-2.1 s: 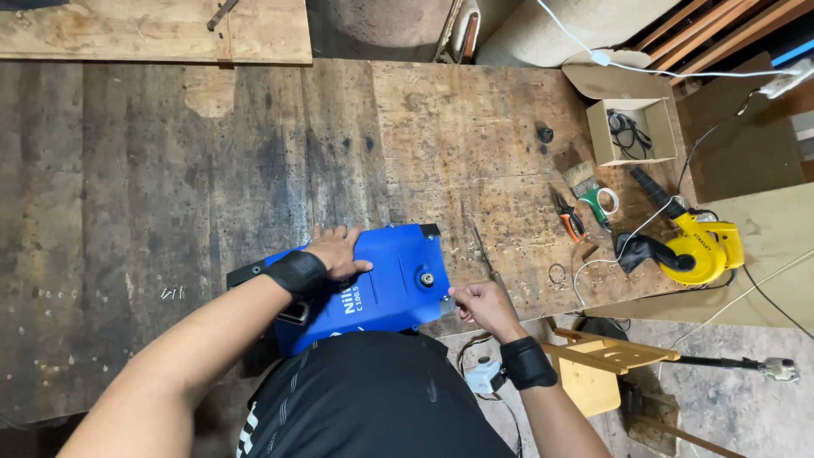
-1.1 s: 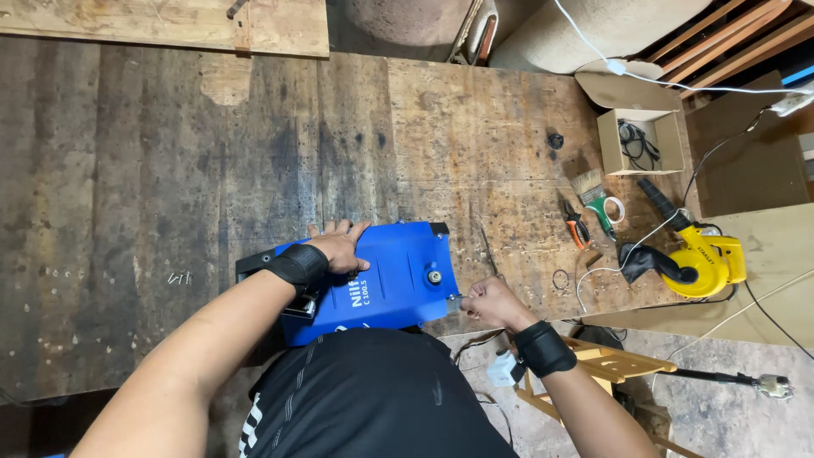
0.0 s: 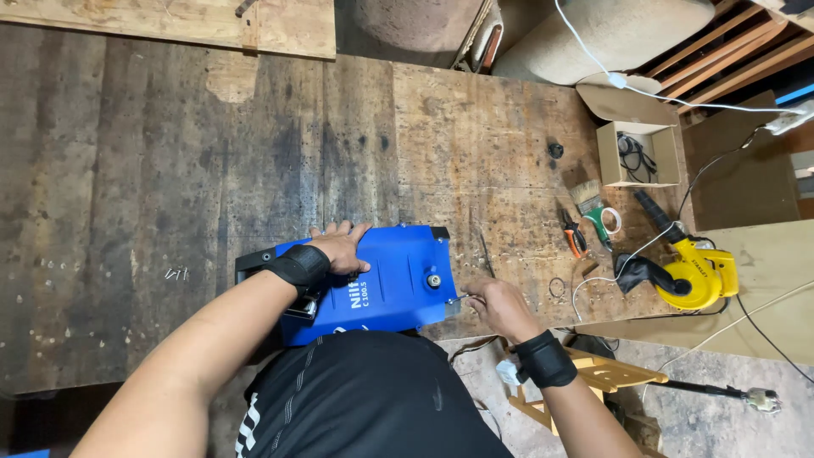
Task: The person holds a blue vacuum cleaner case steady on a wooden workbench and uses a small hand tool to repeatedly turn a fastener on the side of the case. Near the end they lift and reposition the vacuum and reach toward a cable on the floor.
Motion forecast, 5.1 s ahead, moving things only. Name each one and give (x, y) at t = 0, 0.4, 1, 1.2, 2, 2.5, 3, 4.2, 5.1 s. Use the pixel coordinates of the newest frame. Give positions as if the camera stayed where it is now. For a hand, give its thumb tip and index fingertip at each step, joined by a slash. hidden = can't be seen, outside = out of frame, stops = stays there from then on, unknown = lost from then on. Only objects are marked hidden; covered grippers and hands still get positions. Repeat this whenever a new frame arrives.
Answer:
right hand: (468, 303)/(466, 293) (468, 301)/(480, 285) (464, 297)/(485, 309) (462, 298)/(480, 296) (468, 287)/(475, 318) (461, 292)/(466, 318) (462, 295)/(463, 317) (471, 294)/(486, 301) (462, 301)/(485, 322)

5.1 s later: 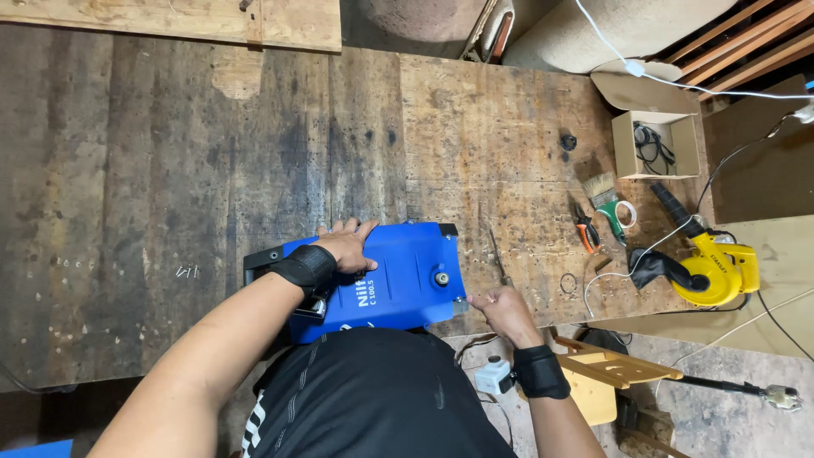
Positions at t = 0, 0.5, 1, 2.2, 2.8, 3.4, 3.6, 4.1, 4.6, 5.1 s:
small metal hex key: (468, 299) (467, 300) (469, 296) (441, 286) (468, 306) (474, 305) stops
right hand: (468, 297)/(492, 318) (463, 301)/(476, 303) (475, 285)/(477, 312) (450, 287)/(449, 277) (480, 311)/(474, 302) (485, 315)/(482, 310) (485, 316)/(482, 310) (484, 314)/(480, 307) (484, 314)/(481, 308) (489, 302)/(483, 296)

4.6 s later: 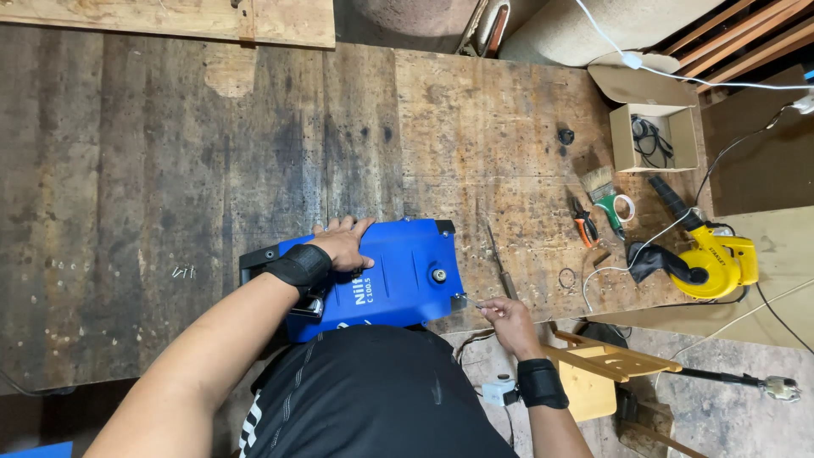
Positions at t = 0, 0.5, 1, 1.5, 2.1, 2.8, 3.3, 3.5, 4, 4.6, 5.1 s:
small metal hex key: (474, 302) (478, 298) (476, 284) (441, 285) (467, 315) (477, 295) (460, 280) (445, 282) (454, 308) (475, 299) (462, 284)
right hand: (484, 311)/(481, 305) (488, 299)/(483, 294) (483, 280)/(479, 273) (439, 288)/(435, 277) (461, 327)/(459, 323) (486, 292)/(487, 281) (456, 278)/(456, 260) (445, 284)/(442, 270) (450, 317)/(452, 305) (481, 305)/(481, 297) (463, 277)/(458, 260)

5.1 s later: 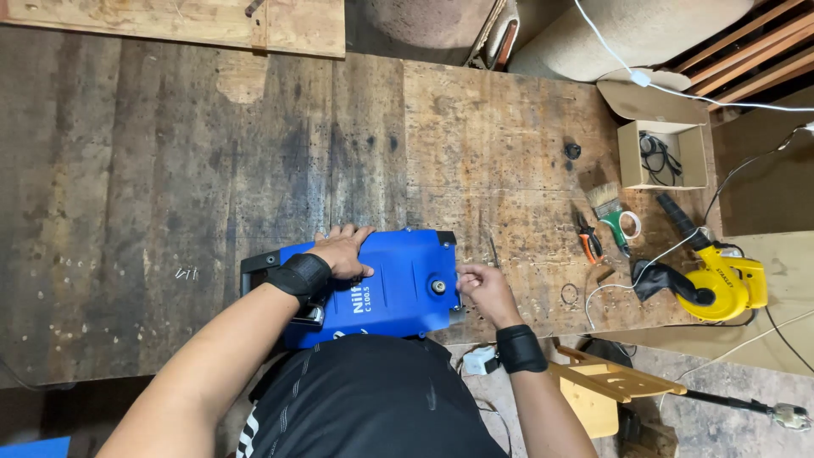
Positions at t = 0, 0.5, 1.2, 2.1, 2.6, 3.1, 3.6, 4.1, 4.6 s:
small metal hex key: (459, 293) (443, 310) (474, 303) (473, 304) (474, 303) (471, 303) (466, 289) (442, 283) (451, 314)
right hand: (461, 286)/(456, 268) (435, 315)/(435, 308) (485, 312)/(479, 306) (483, 309)/(479, 304) (484, 303)/(478, 300) (481, 300)/(476, 298) (473, 288)/(461, 280) (446, 284)/(439, 273) (446, 327)/(443, 319)

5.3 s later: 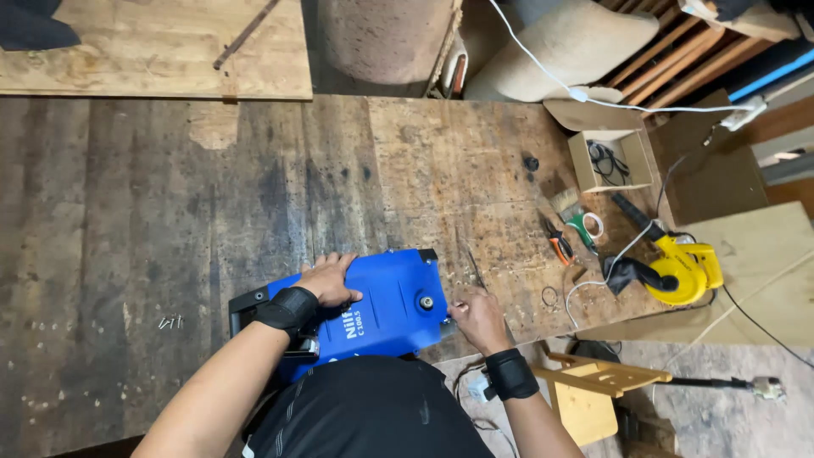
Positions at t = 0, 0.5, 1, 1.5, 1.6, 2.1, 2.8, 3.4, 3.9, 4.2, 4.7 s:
small metal hex key: (453, 313) (429, 328) (454, 334) (454, 322) (454, 322) (459, 320) (458, 321) (456, 316) stops
right hand: (448, 308)/(455, 302) (438, 328)/(434, 324) (462, 334)/(458, 327) (459, 325)/(460, 312) (458, 325)/(459, 316) (460, 325)/(461, 320) (460, 323)/(462, 320) (450, 318)/(458, 315) (445, 319)/(450, 320) stops

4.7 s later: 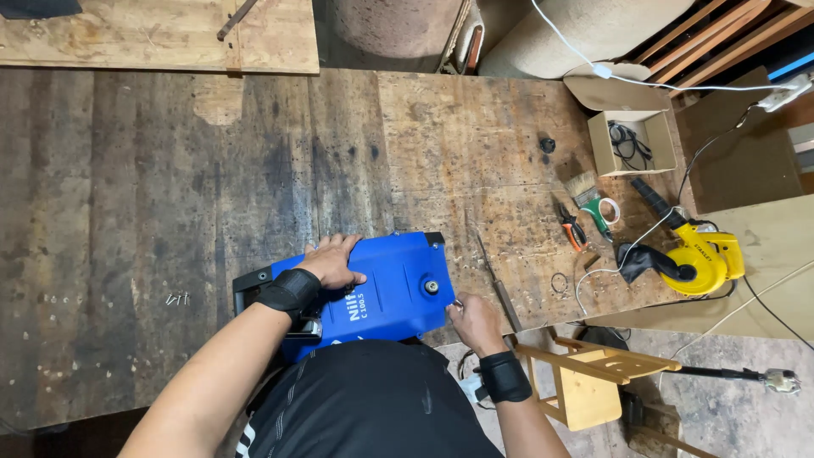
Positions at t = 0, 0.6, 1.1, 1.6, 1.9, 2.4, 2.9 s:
blue Nilfisk vacuum case: (360, 298) (360, 297) (360, 299) (358, 295) (346, 297) (339, 301) (329, 287)
small metal hex key: (455, 304) (457, 303) (456, 303) (464, 297) (504, 327) (517, 378) (516, 410)
left hand: (365, 282)/(359, 236) (365, 283)/(360, 238) (364, 284)/(359, 239) (363, 280)/(355, 234) (349, 284)/(344, 238) (333, 282)/(334, 240) (325, 268)/(326, 236)
right hand: (449, 305)/(457, 306) (449, 309)/(458, 309) (458, 307)/(454, 295) (454, 304)/(455, 301) (496, 322)/(500, 325) (515, 374)/(511, 380) (516, 405)/(505, 403)

